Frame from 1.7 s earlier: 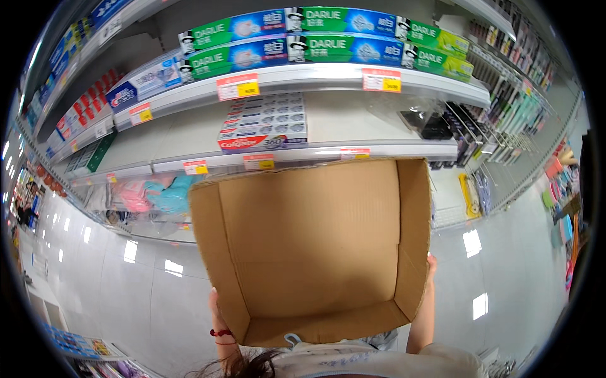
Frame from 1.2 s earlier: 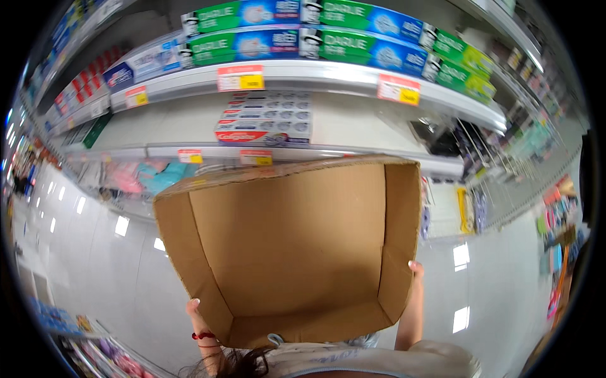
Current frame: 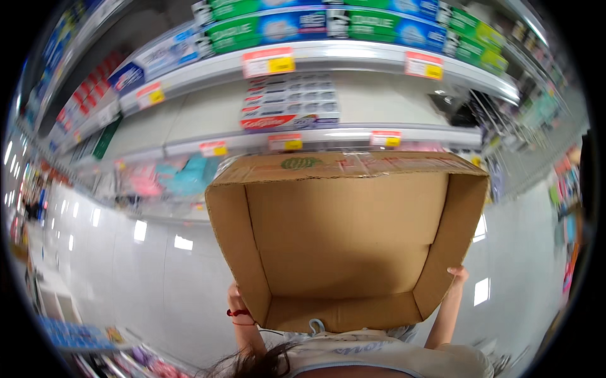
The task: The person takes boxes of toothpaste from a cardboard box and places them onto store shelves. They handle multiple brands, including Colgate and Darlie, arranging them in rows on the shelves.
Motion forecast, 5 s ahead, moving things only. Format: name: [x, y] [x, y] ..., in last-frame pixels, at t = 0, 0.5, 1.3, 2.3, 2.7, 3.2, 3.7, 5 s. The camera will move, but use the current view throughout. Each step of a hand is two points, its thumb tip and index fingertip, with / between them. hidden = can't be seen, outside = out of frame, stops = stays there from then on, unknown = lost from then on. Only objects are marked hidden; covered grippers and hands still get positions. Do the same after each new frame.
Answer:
open brown cardboard box: [343, 241] [386, 240] [336, 226] [370, 222] [359, 203] [316, 219] [299, 247] [303, 284]
left hand: [236, 291]/[247, 271] [274, 262]/[285, 232] [251, 313]/[247, 264] [270, 283]/[266, 251] [265, 288]/[260, 256] [231, 336]/[226, 292] [214, 356]/[208, 315] [210, 310]/[233, 313]
right hand: [450, 267]/[445, 258] [455, 292]/[453, 285] [434, 235]/[428, 229] [432, 226]/[426, 220] [428, 217]/[422, 213] [440, 209]/[432, 207] [448, 220]/[438, 217] [413, 241]/[411, 239]

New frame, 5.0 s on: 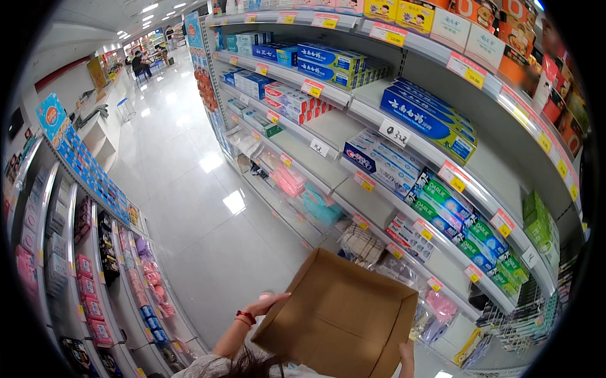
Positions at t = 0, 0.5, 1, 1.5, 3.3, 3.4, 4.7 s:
open brown cardboard box: [339, 317] [367, 336] [395, 344] [389, 330] [283, 310] [281, 309] [253, 274]
round black stool: hidden [320, 326] [334, 341] [317, 322] [271, 260] [270, 259] [275, 235]
left hand: [287, 293]/[292, 302] [313, 336]/[301, 332] [316, 338]/[307, 334] [307, 311]/[299, 307] [268, 243]/[274, 234] [267, 242]/[273, 234] [266, 214]/[264, 217]
right hand: [400, 340]/[400, 339] [421, 357]/[420, 356] [421, 368]/[420, 368] [408, 368]/[406, 367] [290, 361]/[293, 360] [288, 361]/[291, 360] [273, 319]/[277, 319]

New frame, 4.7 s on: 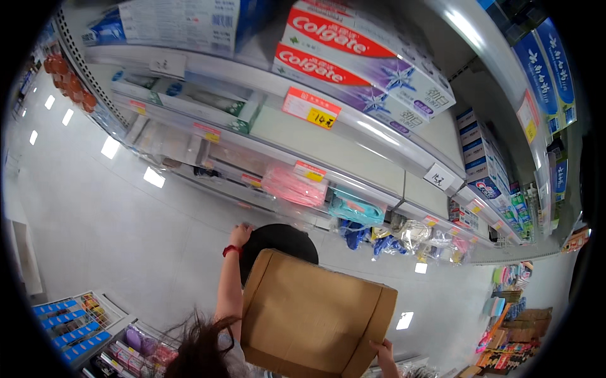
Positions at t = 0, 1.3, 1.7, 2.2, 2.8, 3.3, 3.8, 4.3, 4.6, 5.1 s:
open brown cardboard box: [312, 319] [278, 261] [283, 256] stops
pair of blue Yunnan Baiyao toothpaste boxes: [561, 68] [561, 68] [561, 68] [561, 68] [561, 68] [561, 68] [561, 68] [536, 55] [539, 59] [568, 181]
left hand: [252, 227]/[247, 228] [221, 293]/[213, 286] [215, 321]/[213, 320] [254, 313]/[253, 314] [278, 342]/[277, 342] [215, 302]/[218, 301] [560, 120]/[534, 35] [528, 14]/outside [538, 51]/outside [546, 216]/[553, 97]
right hand: [372, 344]/[372, 339] [335, 279]/[336, 276] outside outside outside outside [570, 175]/[578, 150] [544, 91]/[545, 80] [541, 93]/[544, 81] [535, 227]/[562, 176]

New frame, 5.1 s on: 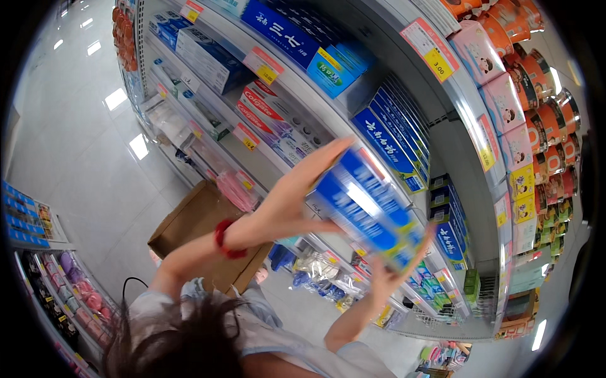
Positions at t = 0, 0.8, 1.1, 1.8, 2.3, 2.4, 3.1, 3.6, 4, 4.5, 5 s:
pair of blue Yunnan Baiyao toothpaste boxes: [369, 208] [218, 273] [206, 281] [209, 278] [208, 281] [210, 280] [214, 283] stops
pair of blue Yunnan Baiyao toothpaste boxes: [390, 146] [390, 146] [390, 146] [390, 146] [390, 146] [390, 146] [390, 146] [390, 146] [391, 150] [425, 153] [281, 254]
left hand: [346, 229]/[346, 145] [208, 258]/[203, 252] [198, 269]/[193, 265] [220, 313]/[223, 312] [192, 301]/[194, 303] [192, 294]/[196, 296] [221, 234]/[220, 232] [382, 109]/[375, 91] [388, 106]/[370, 103] [405, 114]/[391, 89] [257, 219]/[258, 188]
right hand: [369, 254]/[427, 230] [230, 294]/[238, 274] [219, 298]/[225, 281] [222, 298]/[227, 285] [221, 298]/[224, 285] [224, 292]/[229, 281] [299, 290]/[298, 273] [429, 172]/[445, 165] [425, 162]/[425, 171] [455, 194]/[470, 188] [319, 300]/[352, 290]

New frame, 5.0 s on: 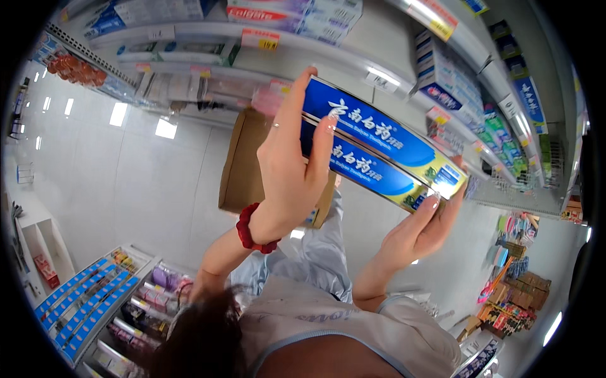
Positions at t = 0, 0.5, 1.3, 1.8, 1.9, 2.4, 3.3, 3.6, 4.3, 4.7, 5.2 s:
pair of blue Yunnan Baiyao toothpaste boxes: [379, 149] [339, 179] [296, 195] stops
left hand: [327, 116]/[308, 73] [307, 169]/[295, 151] [282, 191]/[275, 181] [279, 198]/[273, 187] [277, 198]/[273, 187] [274, 203]/[272, 193] [282, 212]/[277, 206] [296, 174]/[295, 170] outside outside outside
right hand: [436, 194]/[465, 170] [373, 191]/[389, 172] [309, 199]/[320, 193] [307, 211]/[320, 196] [308, 212]/[319, 197] [307, 208]/[309, 193] [315, 218]/[313, 214] [341, 177]/[333, 162] outside outside [467, 1]/outside

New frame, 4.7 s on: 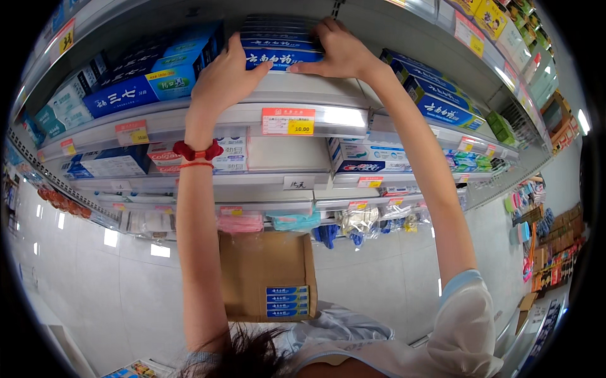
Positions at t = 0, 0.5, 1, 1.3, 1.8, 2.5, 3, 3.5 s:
pair of blue Yunnan Baiyao toothpaste boxes: [282, 55] [301, 43] [307, 249] [288, 275] [277, 296] [279, 275] [283, 282] [284, 284]
left hand: [266, 64]/[235, 36] [244, 62]/[236, 31] [235, 166]/[247, 153] [257, 269]/[261, 262] [264, 286]/[257, 289] [265, 268]/[265, 272] [270, 276]/[269, 279] [271, 286]/[268, 283]
right hand: [295, 72]/[316, 35] [326, 74]/[341, 28] [340, 251]/[342, 211] [306, 285]/[305, 255] [285, 305]/[287, 285] [292, 280]/[289, 264] [296, 287]/[292, 271] [296, 288]/[292, 270]

